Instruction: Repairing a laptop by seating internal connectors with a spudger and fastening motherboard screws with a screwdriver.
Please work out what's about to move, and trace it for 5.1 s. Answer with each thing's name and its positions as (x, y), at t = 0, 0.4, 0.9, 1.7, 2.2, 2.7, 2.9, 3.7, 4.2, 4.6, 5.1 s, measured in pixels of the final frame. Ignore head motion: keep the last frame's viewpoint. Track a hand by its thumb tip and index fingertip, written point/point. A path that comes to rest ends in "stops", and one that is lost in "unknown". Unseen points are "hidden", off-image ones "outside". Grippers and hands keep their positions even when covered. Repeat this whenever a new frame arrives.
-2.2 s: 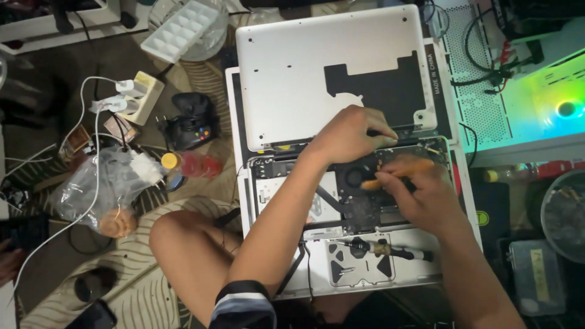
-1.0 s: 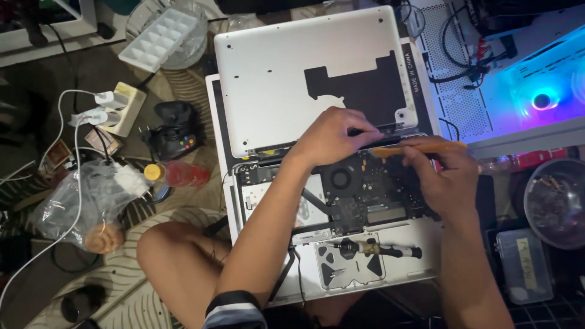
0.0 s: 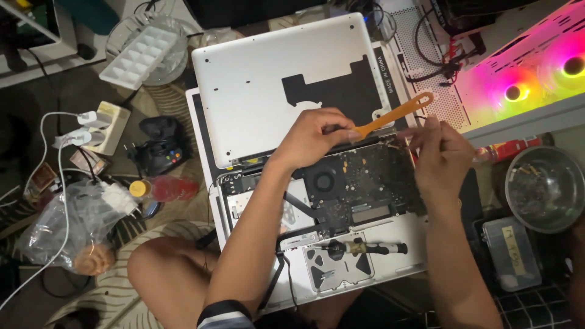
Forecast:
orange-handled cleaning brush: (388, 117) (391, 120) (402, 136) (413, 144) (432, 139) (437, 144) (449, 150) (454, 192) (434, 183) (421, 161) (426, 157)
right hand: (431, 117)/(410, 134) (416, 120)/(419, 126) (413, 136)/(416, 131) (427, 134)/(424, 139) (453, 128)/(451, 134) (457, 129)/(452, 136) (457, 135)/(452, 141) (473, 177)/(469, 181) (440, 167)/(439, 174) (427, 142)/(424, 151) (435, 138)/(424, 152)

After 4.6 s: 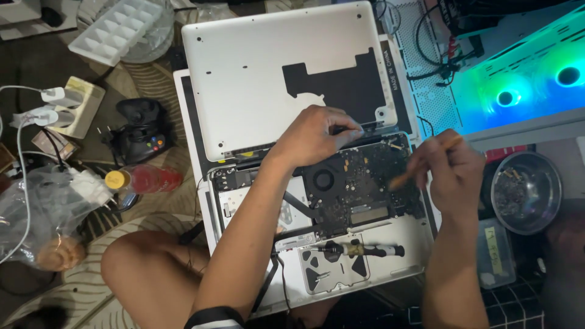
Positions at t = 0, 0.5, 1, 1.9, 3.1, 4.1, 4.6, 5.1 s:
orange-handled cleaning brush: (424, 162) (430, 158) (421, 154) (419, 148) (351, 186) (377, 190) (386, 167) (391, 159)
right hand: (431, 142)/(427, 151) (442, 139)/(428, 152) (432, 142)/(430, 143) (432, 142)/(429, 144) (362, 187)/(351, 198) (381, 179)/(373, 192) (397, 164)/(387, 172) (402, 152)/(387, 162)

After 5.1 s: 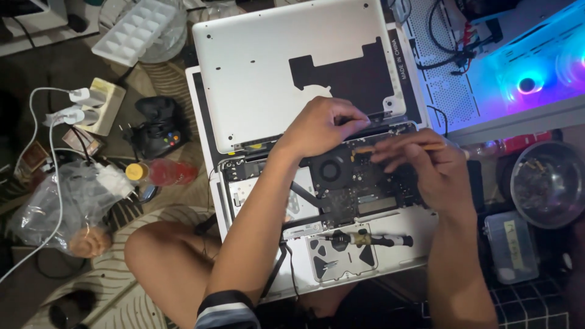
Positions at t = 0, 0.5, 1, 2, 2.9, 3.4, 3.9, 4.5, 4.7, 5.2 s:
orange-handled cleaning brush: (399, 148) (402, 149) (419, 143) (455, 143) (447, 152) (454, 152) (447, 150) (442, 145) (427, 152) (425, 158)
right hand: (410, 141)/(395, 152) (415, 143)/(396, 156) (441, 133)/(417, 148) (468, 133)/(454, 141) (471, 131)/(460, 144) (470, 133)/(454, 144) (465, 134)/(452, 143) (447, 136)/(433, 143) (441, 138)/(429, 146) (436, 136)/(415, 156)

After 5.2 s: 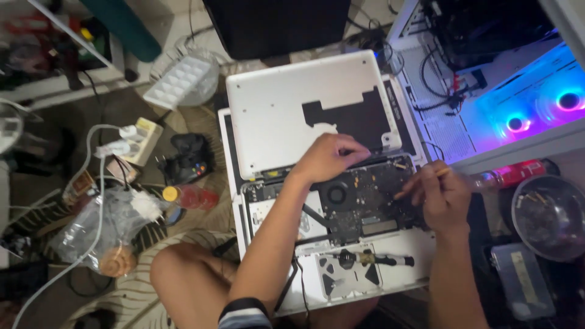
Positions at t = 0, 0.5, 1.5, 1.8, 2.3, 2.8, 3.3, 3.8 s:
orange-handled cleaning brush: (421, 185) (416, 181) (394, 183) (390, 186) (367, 206) (373, 208) (396, 199) (399, 196)
right hand: (429, 165)/(414, 183) (423, 166)/(405, 183) (402, 169)/(390, 180) (398, 174)/(388, 186) (371, 202)/(363, 209) (375, 197)/(369, 209) (397, 179)/(392, 195) (403, 177)/(397, 186)

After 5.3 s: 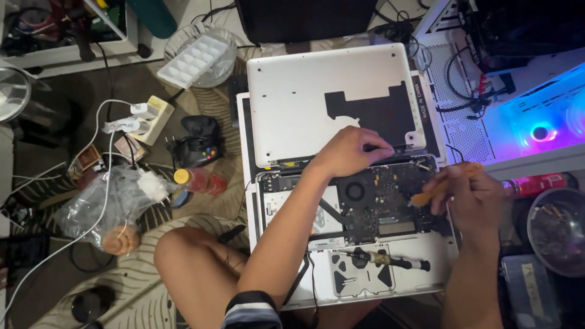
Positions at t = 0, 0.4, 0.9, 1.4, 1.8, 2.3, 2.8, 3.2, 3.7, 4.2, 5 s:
orange-handled cleaning brush: (444, 186) (447, 192) (457, 196) (456, 199) (469, 182) (471, 174) (437, 178) (416, 178) (440, 179) (467, 177) (486, 199)
right hand: (453, 168)/(442, 178) (461, 170)/(444, 186) (465, 171)/(455, 191) (450, 175)/(448, 196) (483, 166)/(469, 181) (485, 167)/(466, 172) (451, 170)/(432, 174) (427, 172)/(406, 181) (451, 172)/(438, 179) (482, 164)/(457, 173) (494, 181)/(475, 200)

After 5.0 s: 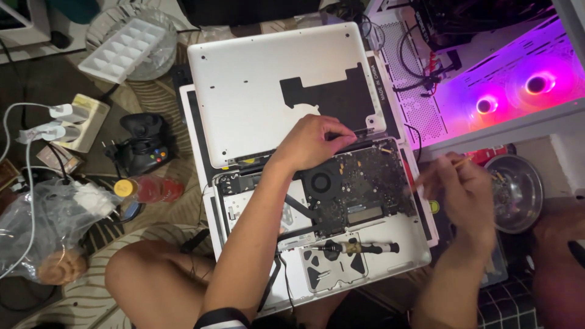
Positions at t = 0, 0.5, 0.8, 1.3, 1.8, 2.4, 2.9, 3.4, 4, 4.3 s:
orange-handled cleaning brush: (437, 176) (432, 188) (423, 187) (421, 173) (412, 177) (406, 180) (414, 160) (410, 165) (377, 178) (379, 180)
right hand: (442, 159)/(427, 179) (433, 175)/(425, 189) (423, 172)/(414, 186) (423, 159)/(409, 173) (414, 162)/(405, 174) (412, 159)/(399, 177) (421, 152)/(404, 161) (418, 151)/(399, 163) (378, 169)/(363, 183) (381, 168)/(368, 186)

